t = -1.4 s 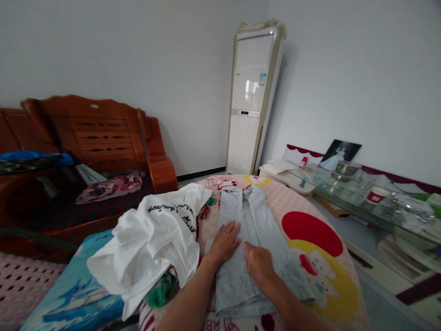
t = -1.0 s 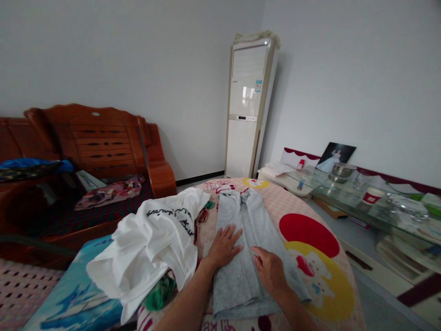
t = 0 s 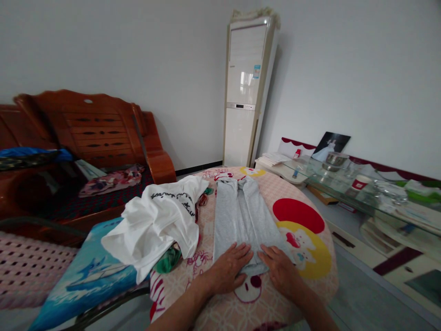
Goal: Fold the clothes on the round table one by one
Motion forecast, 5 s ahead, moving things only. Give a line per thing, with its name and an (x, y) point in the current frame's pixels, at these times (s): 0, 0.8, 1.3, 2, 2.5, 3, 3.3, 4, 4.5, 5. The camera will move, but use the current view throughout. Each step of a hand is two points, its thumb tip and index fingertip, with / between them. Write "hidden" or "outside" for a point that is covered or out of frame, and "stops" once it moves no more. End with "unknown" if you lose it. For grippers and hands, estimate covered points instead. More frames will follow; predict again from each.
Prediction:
gray T-shirt with red-trimmed sleeves: (243, 223) (242, 219) (240, 205) (239, 204) (241, 217) (244, 233) (243, 234) (239, 228) stops
left hand: (245, 284)/(255, 255) (232, 257)/(244, 252) (225, 204)/(235, 201) (220, 230)/(233, 220) unknown
right hand: (274, 270)/(258, 254) (279, 251)/(269, 247) (264, 201)/(258, 199) (261, 228)/(250, 219) unknown

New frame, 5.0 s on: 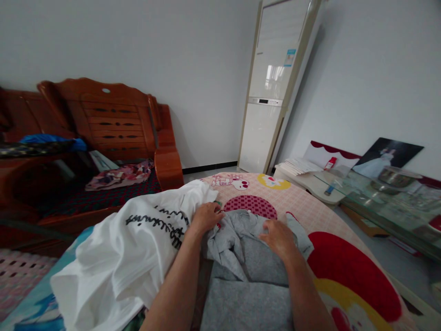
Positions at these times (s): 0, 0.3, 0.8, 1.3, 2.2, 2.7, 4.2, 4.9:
left hand: (221, 215)/(220, 214) (222, 216)/(216, 219) (221, 213)/(222, 213) (226, 215)/(222, 217) (223, 210)/(223, 205) (256, 209)/(263, 203) (238, 203)/(240, 202) (236, 213)/(234, 214)
right hand: (264, 232)/(264, 230) (269, 223)/(267, 227) (282, 212)/(280, 210) (276, 217)/(280, 201) (265, 223)/(260, 213) (268, 217)/(260, 219) (253, 210)/(248, 207) (261, 199)/(261, 204)

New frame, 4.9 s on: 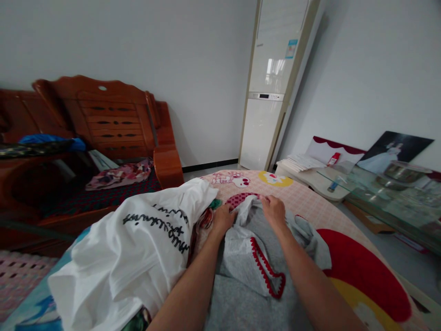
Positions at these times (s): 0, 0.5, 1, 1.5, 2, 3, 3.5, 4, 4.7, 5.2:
left hand: (237, 211)/(235, 212) (228, 207)/(230, 209) (227, 213)/(236, 210) (230, 213)/(235, 208) (232, 212)/(235, 208) (232, 210)/(235, 204) (242, 216)/(247, 211) (234, 209)/(237, 203) (245, 200)/(248, 200) (239, 202)/(242, 200)
right hand: (263, 197)/(262, 201) (259, 201)/(257, 199) (257, 200)/(253, 191) (258, 230)/(255, 229) unknown

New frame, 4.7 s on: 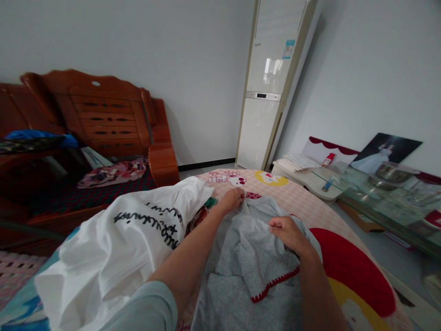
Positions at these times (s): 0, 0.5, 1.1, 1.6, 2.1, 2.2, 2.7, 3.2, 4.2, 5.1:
left hand: (240, 199)/(243, 199) (234, 201)/(237, 199) (234, 205)/(242, 196) (233, 196)/(237, 194) (231, 197)/(236, 194) (231, 196)/(235, 194) (233, 201)/(235, 189) (241, 212)/(240, 202) (267, 237)/(267, 220) (241, 199)/(247, 198)
right hand: (272, 229)/(268, 232) (273, 228)/(275, 234) (286, 236)/(292, 239) (305, 230)/(305, 235) (298, 232)/(294, 233) (301, 228)/(295, 230) (288, 218)/(285, 209) (264, 230)/(262, 219) (290, 222)/(294, 221) (252, 227)/(248, 226)

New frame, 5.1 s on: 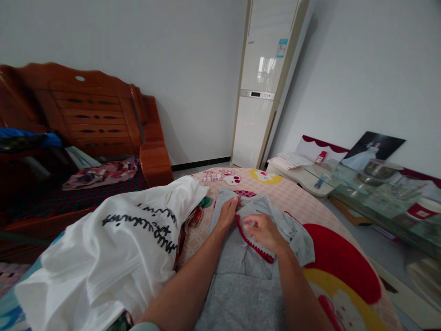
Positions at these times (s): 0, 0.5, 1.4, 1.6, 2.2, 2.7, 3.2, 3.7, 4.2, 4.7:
gray T-shirt with red-trimmed sleeves: (251, 263) (254, 263) hidden hidden (263, 263) (262, 261) (263, 260) (260, 260) (264, 259) (254, 259)
left hand: (236, 198)/(242, 197) (265, 239)/(266, 222) (263, 232)/(264, 220) (263, 231)/(264, 220) (260, 197)/(262, 189) (262, 198)/(266, 193) (264, 202)/(269, 190) (267, 205)/(270, 205) (277, 212)/(278, 204) (267, 240)/(263, 218)
right hand: (247, 225)/(243, 225) (303, 220)/(302, 218) unknown

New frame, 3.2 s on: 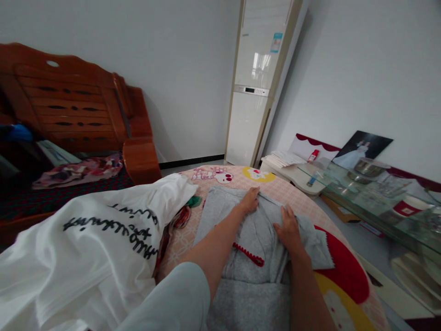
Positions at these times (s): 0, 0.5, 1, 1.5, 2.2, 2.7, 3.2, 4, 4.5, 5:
gray T-shirt with red-trimmed sleeves: (254, 261) (250, 261) (255, 261) (245, 260) (240, 265) (240, 263) (239, 261) (235, 260) (236, 262) (234, 263)
left hand: (256, 201)/(262, 188) (259, 204)/(262, 204) (269, 211)/(270, 203) (257, 241)/(254, 218) (235, 202)/(249, 212) (222, 206)/(222, 203) (207, 206)/(208, 204) (203, 207)/(204, 204) (203, 207)/(203, 205) (205, 203)/(205, 202)
right hand: (276, 222)/(280, 206) (284, 220)/(283, 204) (292, 217)/(288, 205) (310, 233)/(318, 238) (265, 205)/(262, 196) (282, 207)/(280, 207) (281, 200)/(277, 196) (265, 196)/(265, 191) (248, 210)/(250, 201) (230, 232)/(233, 217)

